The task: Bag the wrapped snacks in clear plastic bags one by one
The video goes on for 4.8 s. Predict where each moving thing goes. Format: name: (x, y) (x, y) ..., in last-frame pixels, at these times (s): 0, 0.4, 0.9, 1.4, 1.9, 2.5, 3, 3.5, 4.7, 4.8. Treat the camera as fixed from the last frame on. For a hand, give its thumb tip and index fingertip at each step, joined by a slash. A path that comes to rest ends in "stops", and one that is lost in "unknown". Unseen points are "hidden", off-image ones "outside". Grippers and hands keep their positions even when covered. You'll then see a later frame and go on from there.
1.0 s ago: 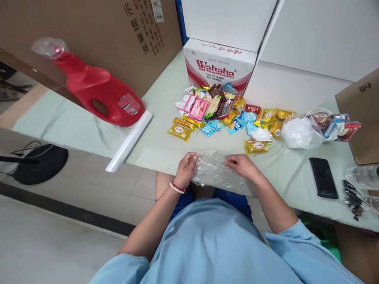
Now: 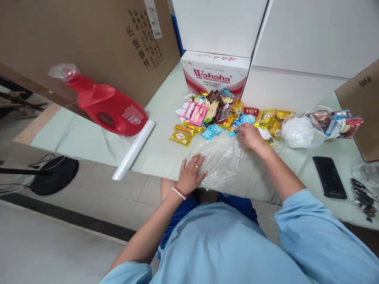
clear plastic sheet: (222, 160) (217, 164) (219, 167) (220, 168) (220, 168) (220, 168) (220, 168) (220, 168) (215, 160) (215, 157)
green and cream snack packet: (211, 112) (211, 112) (211, 112) (210, 113) (210, 115) (213, 163) (215, 163) (227, 155) (216, 162) (216, 162)
left hand: (205, 171)/(205, 157) (200, 168)/(200, 154) (207, 163)/(208, 155) (205, 166)/(207, 155) (205, 166)/(207, 155) (203, 165)/(206, 155) (204, 164)/(204, 152) (205, 164)/(204, 151) (190, 159)/(190, 161) (189, 152)/(188, 152)
right hand: (238, 135)/(234, 133) (228, 189)/(221, 174) (223, 165)/(218, 165) (206, 110)/(215, 112) (211, 121)/(218, 119) (218, 166)/(215, 155) (221, 170)/(215, 156) (228, 161)/(226, 149) (239, 163)/(238, 166) (241, 155)/(241, 156)

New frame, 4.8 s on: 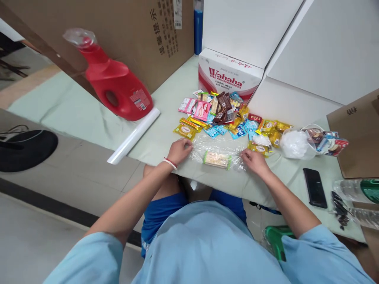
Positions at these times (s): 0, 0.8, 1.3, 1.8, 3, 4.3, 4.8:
clear plastic sheet: (217, 155) (217, 155) (212, 159) (218, 160) (210, 160) (264, 161) (302, 146)
green and cream snack packet: (217, 160) (221, 161) (214, 159) (215, 160) (210, 160) (264, 161) (303, 146)
left hand: (192, 147)/(191, 147) (216, 163)/(219, 158) (189, 151)/(193, 149) (207, 158)/(207, 158) (202, 159)/(204, 154) (225, 164)/(225, 159) (211, 164)/(213, 161)
right hand: (242, 157)/(241, 158) (221, 142)/(219, 142) (218, 168)/(207, 163) (218, 170)/(209, 169) (219, 159)/(217, 159) (265, 168)/(263, 158) unknown

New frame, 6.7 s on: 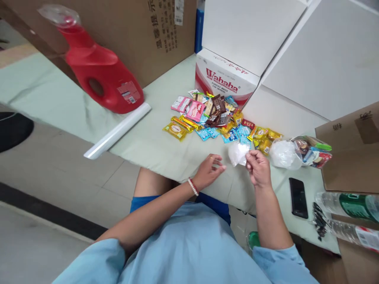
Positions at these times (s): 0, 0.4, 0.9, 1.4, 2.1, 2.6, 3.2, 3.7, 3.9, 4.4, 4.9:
clear plastic sheet: (240, 154) (237, 163) (258, 179) (230, 169) (229, 176) (228, 170) (220, 168) (220, 169) (220, 170) (225, 175) (225, 175)
crumpled whitish plastic wad: (236, 153) (220, 160) (240, 133) stops
left hand: (225, 167)/(222, 162) (220, 157)/(216, 162) (253, 168)/(251, 155) (233, 170)/(230, 172) (231, 176)/(225, 178) (221, 164)/(215, 167) (224, 175)/(219, 175) (221, 171)/(217, 175) (219, 170)/(216, 175) (224, 183)/(220, 183) (211, 171)/(205, 169)
right hand: (246, 154)/(248, 156) (242, 163)/(245, 166) (267, 179)/(269, 184) (231, 177)/(232, 173) (236, 175)/(234, 179) (242, 176)/(241, 178) (222, 177)/(221, 176) (218, 179)/(218, 179) (221, 176)/(222, 178) (227, 173)/(227, 175) (235, 178)/(238, 179)

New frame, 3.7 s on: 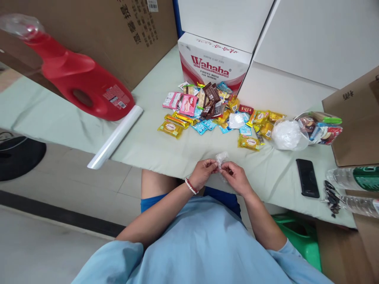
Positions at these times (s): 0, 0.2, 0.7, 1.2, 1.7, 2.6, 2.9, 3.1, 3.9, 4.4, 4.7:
clear plastic sheet: (221, 160) (220, 162) (225, 166) (226, 165) (220, 164) (211, 164) (202, 161) (205, 162) (209, 152) (217, 160) (212, 159)
left hand: (221, 163)/(219, 166) (219, 162)/(218, 167) (226, 174)/(223, 174) (211, 163)/(206, 162) (215, 152)/(213, 158) (201, 146)/(210, 151) (190, 142)/(199, 147) (195, 143)/(202, 150) (181, 147)/(172, 143) (221, 158)/(219, 163) (220, 157)/(220, 164)
right hand: (219, 170)/(220, 170) (222, 167)/(224, 170) (228, 163)/(229, 165) (237, 167)/(240, 167) (226, 176)/(229, 176) (224, 165)/(222, 170) (219, 170)/(222, 176) (213, 170)/(215, 178) (240, 165)/(241, 169) (243, 163)/(240, 164) (223, 164)/(221, 163)

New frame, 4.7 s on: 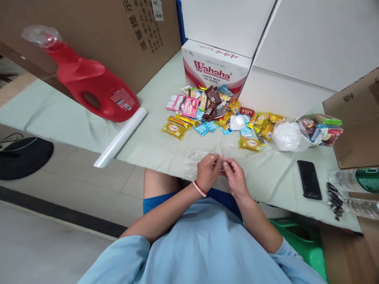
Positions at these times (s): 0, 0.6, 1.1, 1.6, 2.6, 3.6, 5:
clear plastic sheet: (213, 158) (211, 150) (207, 162) (217, 160) (203, 165) (203, 165) (217, 160)
dark brown snack packet: (210, 110) (210, 110) (210, 110) (210, 110) (209, 106) (214, 154) (216, 160)
left hand: (221, 157)/(221, 163) (209, 152)/(209, 157) (180, 138)/(178, 143) (203, 164)/(206, 153) (200, 160)/(203, 149) (200, 160)/(203, 148) (191, 167)/(192, 170)
right hand: (223, 163)/(222, 163) (222, 156)/(223, 158) (241, 153)/(243, 158) (241, 151)/(241, 153) (205, 111)/(211, 110) (217, 158)/(216, 146) (238, 180)/(236, 183)

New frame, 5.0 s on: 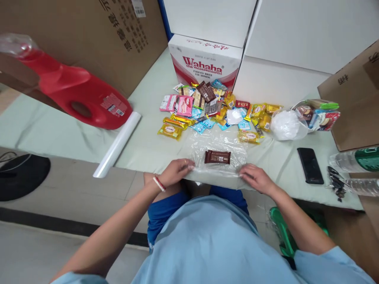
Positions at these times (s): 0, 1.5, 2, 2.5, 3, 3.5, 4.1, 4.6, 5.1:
clear plastic sheet: (218, 156) (216, 151) (216, 147) (215, 153) (219, 153) (219, 153) (219, 153) (225, 155) (221, 154)
left hand: (193, 166)/(194, 169) (193, 149)/(191, 144) (208, 158)/(219, 153) (206, 160)/(217, 154) (204, 152)/(207, 137) (196, 155)/(198, 147) (201, 148)/(199, 149) (216, 160)/(219, 152) (218, 160)/(222, 156)
right hand: (241, 174)/(239, 177) (220, 142)/(218, 144) (218, 139)/(215, 128) (217, 149)/(215, 150) (217, 159)/(213, 160) (213, 167)/(207, 159) (213, 165)/(212, 168) (234, 155)/(231, 154) (232, 154)/(232, 155)

